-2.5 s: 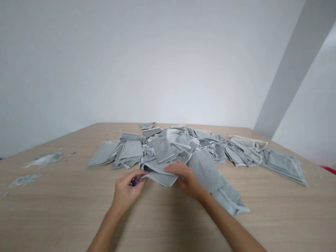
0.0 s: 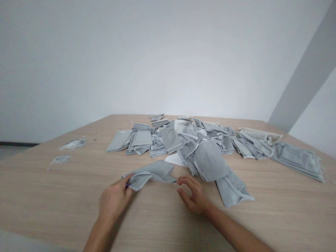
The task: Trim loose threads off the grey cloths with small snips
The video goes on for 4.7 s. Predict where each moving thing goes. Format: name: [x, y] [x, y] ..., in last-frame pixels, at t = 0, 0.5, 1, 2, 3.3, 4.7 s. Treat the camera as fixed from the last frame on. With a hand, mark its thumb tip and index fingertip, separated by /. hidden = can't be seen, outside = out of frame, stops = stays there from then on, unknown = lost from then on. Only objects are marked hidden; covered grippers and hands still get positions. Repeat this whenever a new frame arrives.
small purple snips: [129, 184] [132, 183] [136, 182] [166, 200] [161, 177] [162, 232]
grey cloth with white edging: [151, 174] [131, 177] [105, 181] stops
grey cloth with white edging: [210, 160] [210, 160] [210, 158] [222, 188] [190, 220] [196, 213]
right hand: [179, 192]/[177, 185] [181, 185]/[176, 185] [213, 182]/[206, 163] [239, 158]/[229, 158] [199, 175]/[199, 174] [236, 239]/[215, 224]

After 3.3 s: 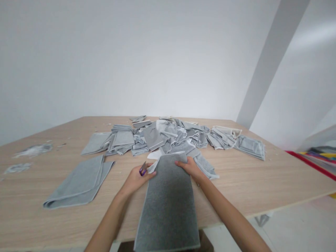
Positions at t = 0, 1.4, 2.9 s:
small purple snips: [143, 169] [145, 216] [119, 230]
grey cloth with white edging: [169, 200] [174, 194] [174, 195]
left hand: [155, 172]/[153, 167] [144, 216]/[159, 205] [128, 221]/[134, 207]
right hand: [176, 163]/[176, 164] [204, 206]/[189, 198] [157, 213]/[155, 192]

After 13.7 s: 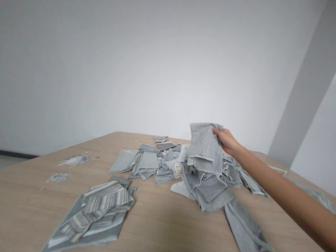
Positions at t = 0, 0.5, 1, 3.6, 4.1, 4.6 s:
light grey cloth: [205, 148] [163, 153] [95, 204] hidden hidden hidden
long grey cloth: hidden hidden hidden [234, 147] [246, 162] [219, 220]
right hand: [210, 130]/[209, 131] [169, 130]/[167, 130] [78, 242]/[79, 209] [247, 129]/[242, 132] [251, 125]/[244, 127] [217, 150]/[213, 159]

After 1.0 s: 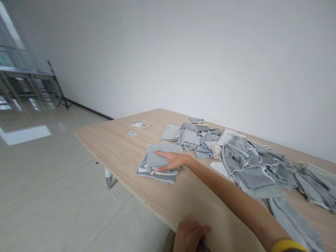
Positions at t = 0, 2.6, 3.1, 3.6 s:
long grey cloth: hidden [301, 142] [333, 162] [296, 201]
right hand: [157, 172]/[154, 154] outside/[324, 126] outside [312, 135]/[298, 144]

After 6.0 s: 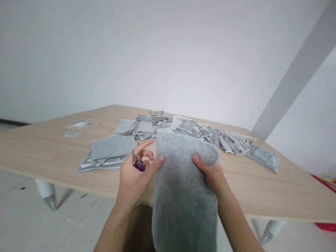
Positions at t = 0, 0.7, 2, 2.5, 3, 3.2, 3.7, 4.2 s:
small purple snips: [138, 162] hidden [167, 142] [164, 142] [160, 172] [158, 176] [152, 175] [152, 177]
long grey cloth: [185, 189] [185, 179] [178, 167] [178, 167] [177, 173] [176, 175] [176, 176] [174, 176]
left hand: [162, 156]/[153, 140] [170, 162]/[170, 157] [172, 143]/[171, 142] [172, 145]/[170, 145] [157, 175]/[166, 174] [152, 181]/[166, 178] [153, 176]/[158, 172] [156, 176]/[157, 179]
right hand: [193, 157]/[192, 146] [200, 174]/[192, 165] [192, 153]/[189, 151] [194, 153]/[192, 152] [196, 185]/[186, 182] [197, 191]/[185, 187] [195, 182]/[194, 175] [183, 169]/[189, 161]

